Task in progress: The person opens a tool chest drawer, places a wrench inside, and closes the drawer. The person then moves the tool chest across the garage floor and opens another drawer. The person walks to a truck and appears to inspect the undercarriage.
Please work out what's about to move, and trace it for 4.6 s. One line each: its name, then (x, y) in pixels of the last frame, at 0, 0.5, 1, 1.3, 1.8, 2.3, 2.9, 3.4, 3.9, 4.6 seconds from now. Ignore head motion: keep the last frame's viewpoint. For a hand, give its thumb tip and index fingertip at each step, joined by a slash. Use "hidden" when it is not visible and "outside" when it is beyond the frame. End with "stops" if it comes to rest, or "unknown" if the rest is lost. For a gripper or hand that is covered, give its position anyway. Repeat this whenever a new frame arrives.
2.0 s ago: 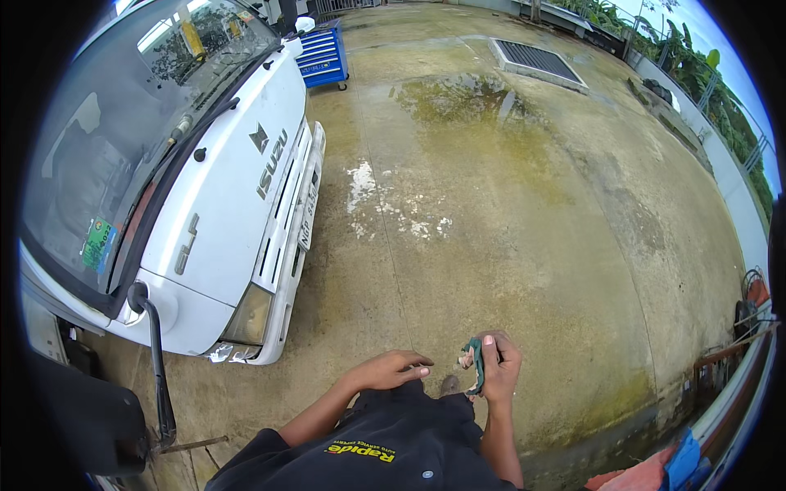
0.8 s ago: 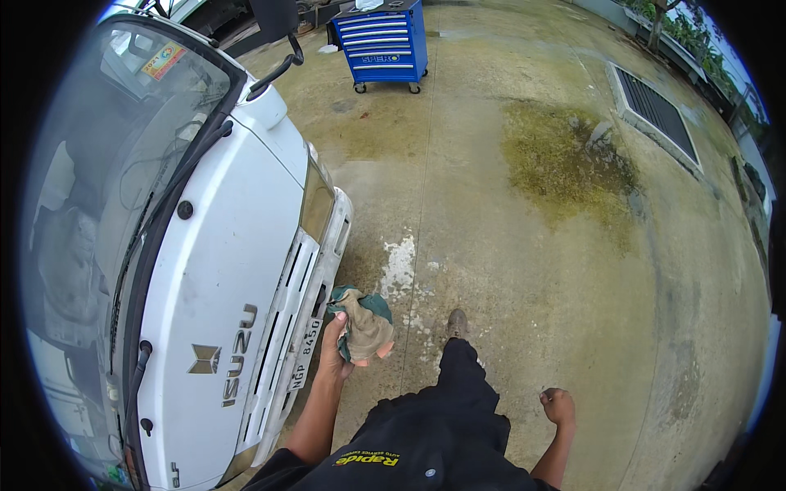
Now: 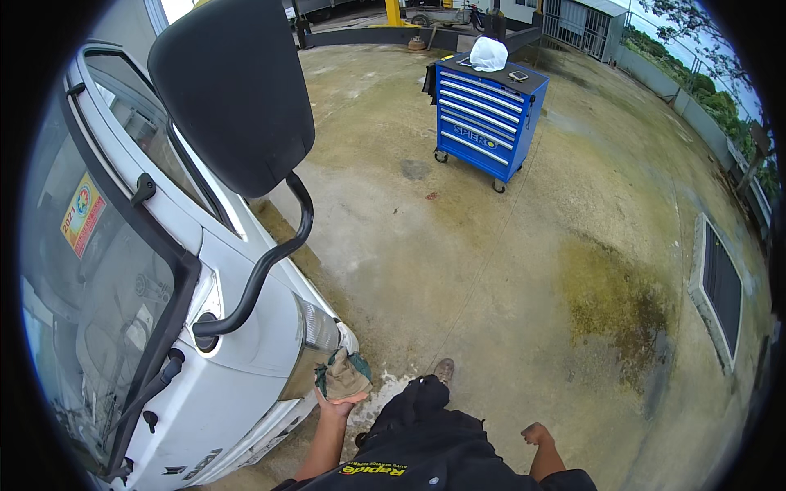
green and beige rag: (343, 377) (418, 183) (398, 147) (400, 130) (417, 67) (442, 65) (444, 81) (447, 98) (418, 108) (399, 103)
top drawer with socket set: (481, 86) (481, 86) (481, 86) (481, 86) (481, 86) (481, 86) (481, 86) (480, 101) (468, 104) (465, 111)
ratchet wrench with teal handle: hidden (464, 58) (464, 58) (464, 58) (470, 71) (447, 49) (440, 49) (471, 69) (498, 96) (502, 114)
chrome extension bar: hidden (463, 56) (463, 56) (463, 56) (463, 64) (443, 51) (442, 70) (445, 88) (421, 95) (401, 88)
small chrome socket: hidden hidden (467, 54) (467, 54) (467, 58) (456, 62) (441, 66) (438, 83) (419, 90) (403, 83)
left hand: (323, 364)/(343, 352) (397, 179)/(410, 171) (382, 146)/(391, 137) (382, 126)/(391, 122) (401, 67)/(414, 60) (436, 58)/(443, 62) (443, 77)/(449, 76) (442, 88)/(451, 93) (416, 97)/(422, 105) (399, 91)/(399, 101)
right hand: (521, 435)/(523, 438) (546, 355)/(545, 357) (500, 136)/(500, 137) (460, 80)/(459, 79) (459, 74)/(464, 72) (445, 58)/(447, 59) (437, 60)/(440, 60) (472, 76)/(475, 80) (500, 104)/(503, 105) (503, 119)/(504, 124)

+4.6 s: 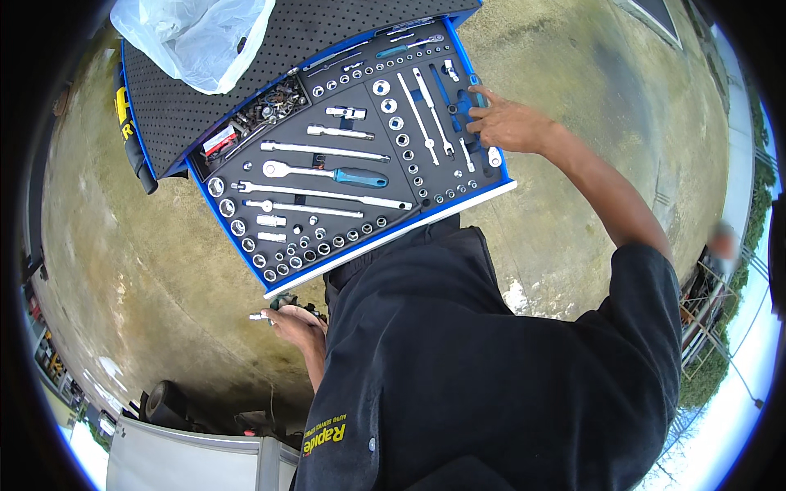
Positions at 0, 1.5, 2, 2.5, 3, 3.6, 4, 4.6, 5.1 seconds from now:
green and beige rag: (298, 312) (397, 146) (388, 198) (400, 216) (306, 286) (337, 252) (340, 246) (364, 209) (344, 194)
ratchet wrench with teal handle: (488, 137) (473, 126) stops
chrome extension bar: (268, 318) (469, 130) (450, 160) (417, 179) (418, 286) (315, 227) (322, 238) (341, 191) (378, 188)
small chrome socket: (254, 317) (486, 126) (477, 149) (437, 163) (437, 272) (419, 200) (416, 192) hidden hidden
left hand: (259, 309)/(278, 301) (465, 140)/(460, 115) (453, 170)/(437, 167) (418, 192)/(414, 187) (391, 303)/(367, 298) (317, 224)/(296, 196) (300, 214)/(299, 183) (324, 181)/(312, 167) (291, 180)/(317, 162)
right hand: (486, 136)/(496, 145) (480, 170)/(494, 158) (476, 103)/(488, 90) (447, 123)/(449, 99) (459, 250)/(474, 227) (430, 204)/(431, 191) (430, 196)/(426, 194) (391, 213)/(408, 204) (415, 195)/(432, 191)

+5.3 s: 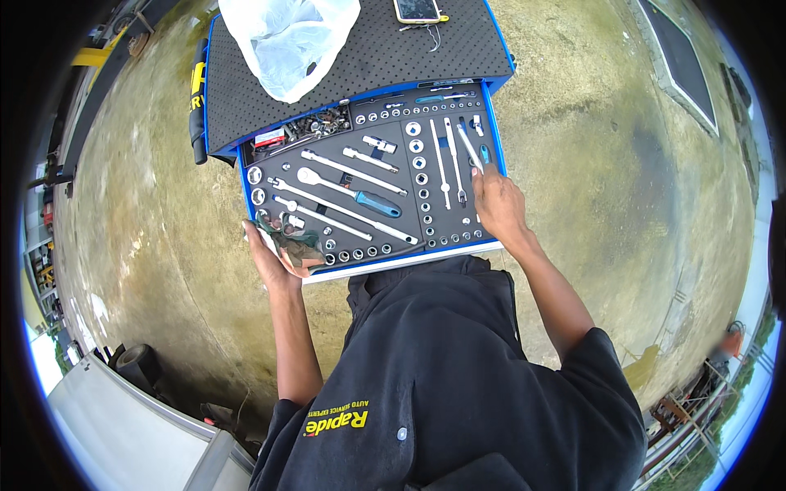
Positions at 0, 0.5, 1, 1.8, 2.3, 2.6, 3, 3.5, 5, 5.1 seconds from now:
green and beige rag: (291, 245) (334, 318) (341, 302) (347, 290) (346, 282) (349, 284) (356, 278) (344, 290) (266, 269) (262, 278)
top drawer with socket set: (368, 178) (368, 178) (371, 184) (372, 190) (372, 190) (365, 178) (362, 155) stops
bunch of keys with yellow tag: (430, 27) (430, 27) (430, 27) (440, 58) (413, 233) (370, 242) (342, 260) (343, 268) (365, 184) (364, 185)
left hand: (251, 221)/(271, 204) (327, 300)/(334, 299) (326, 276)/(332, 277) (327, 266)/(333, 265) (320, 253)/(337, 261) (345, 250)/(356, 246) (369, 256)/(352, 249) (352, 273)/(348, 259) (264, 249)/(265, 238) (255, 257)/(257, 247)
right hand: (472, 175)/(482, 183) (469, 159)/(473, 144) (477, 151)/(474, 143) (453, 59)/(461, 54) (443, 187)/(426, 194) (405, 203)/(373, 199) (365, 239)/(353, 210) (395, 206)/(389, 195) (375, 169)/(383, 171) (374, 170)/(383, 172)

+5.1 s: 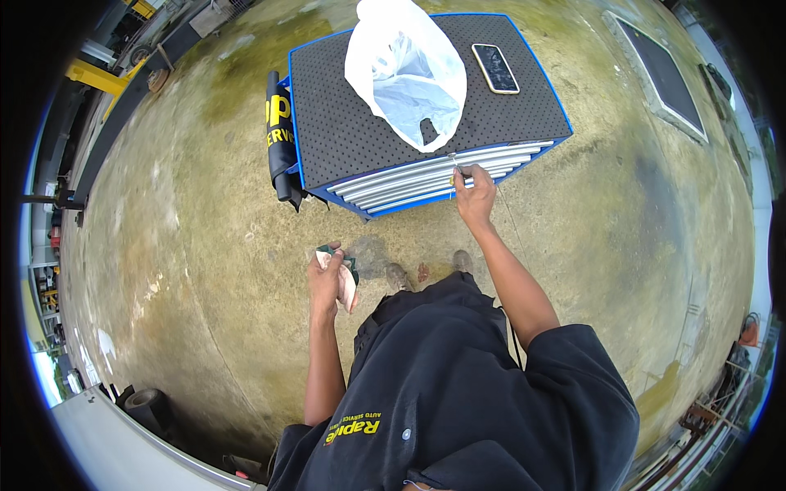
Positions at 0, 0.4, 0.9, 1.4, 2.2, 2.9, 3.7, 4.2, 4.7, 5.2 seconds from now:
green and beige rag: (343, 276) (330, 304) (319, 304) (311, 305) (315, 305) (303, 334) (203, 305) (199, 285) (193, 221) (189, 131)
bunch of keys with yellow tag: (457, 177) (454, 174) (452, 175) (448, 169) (499, 95) (441, 67) hidden hidden hidden hidden
left hand: (339, 252)/(339, 245) (322, 281)/(324, 276) (313, 281)/(315, 275) (303, 283)/(305, 277) (300, 283)/(305, 280) (278, 330)/(282, 322) (193, 300)/(192, 293) (190, 276)/(193, 269) (182, 221)/(185, 213) (187, 117)/(197, 111)
right hand: (456, 172)/(464, 173) (456, 170)/(460, 169) (457, 169)/(459, 168) (456, 156)/(456, 160) (502, 80)/(507, 93) (312, 139)/(312, 134) (292, 139)/(308, 112) (294, 139)/(309, 113) (298, 145)/(320, 142) (292, 153)/(317, 153)

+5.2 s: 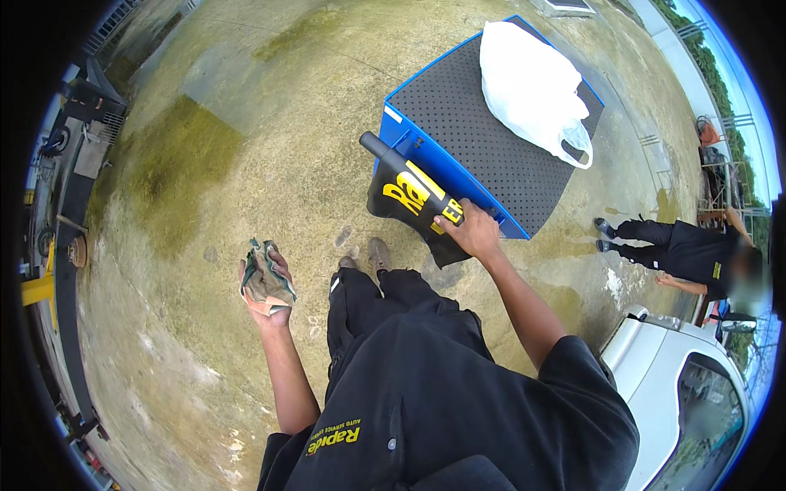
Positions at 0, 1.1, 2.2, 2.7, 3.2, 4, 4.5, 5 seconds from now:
green and beige rag: (267, 277) (298, 351) (257, 387) (273, 396) (194, 396) (104, 323) (85, 234) (97, 275)
blue rolling tool chest: (491, 137) (490, 142) hidden (262, 225) (273, 182) (225, 209) (173, 243) (138, 280)
left hand: (242, 261)/(258, 245) (296, 352)/(298, 355) (254, 386)/(258, 387) (268, 394)/(277, 397) (190, 394)/(195, 396) (100, 321)/(104, 318) (85, 239)/(86, 230) (100, 282)/(97, 274)
right hand: (441, 221)/(464, 208) (492, 201)/(484, 222) (211, 276)/(226, 288) (197, 278)/(211, 290) (211, 234)/(220, 248) (185, 278)/(202, 286) (145, 311)/(156, 317) (121, 331)/(132, 336)

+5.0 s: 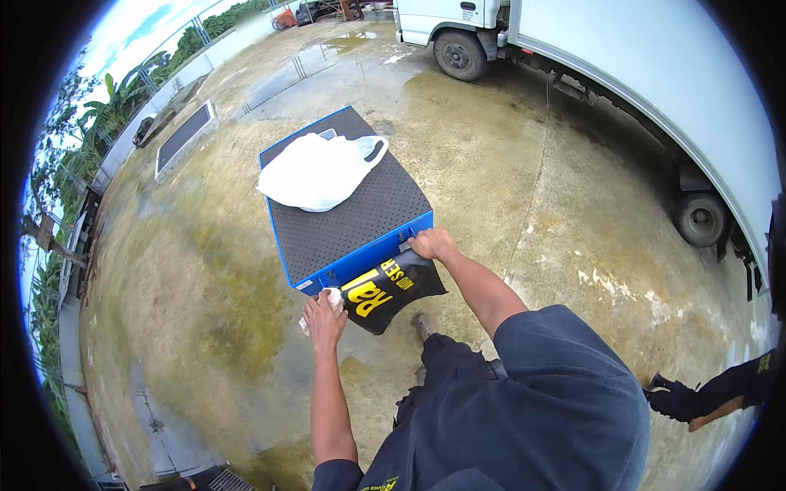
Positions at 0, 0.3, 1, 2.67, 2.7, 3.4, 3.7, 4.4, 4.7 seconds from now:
green and beige rag: (329, 303) (353, 358) (458, 453) hidden hidden outside outside hidden hidden
blue rolling tool chest: (344, 209) (365, 256) (476, 368) outside outside outside outside hidden hidden
left hand: (344, 312)/(325, 291) (372, 369)/(351, 346) (474, 454)/(453, 451) outside outside outside outside unknown
right hand: (407, 238)/(420, 240) (439, 293)/(443, 291) (536, 382)/(540, 375) outside outside outside outside unknown

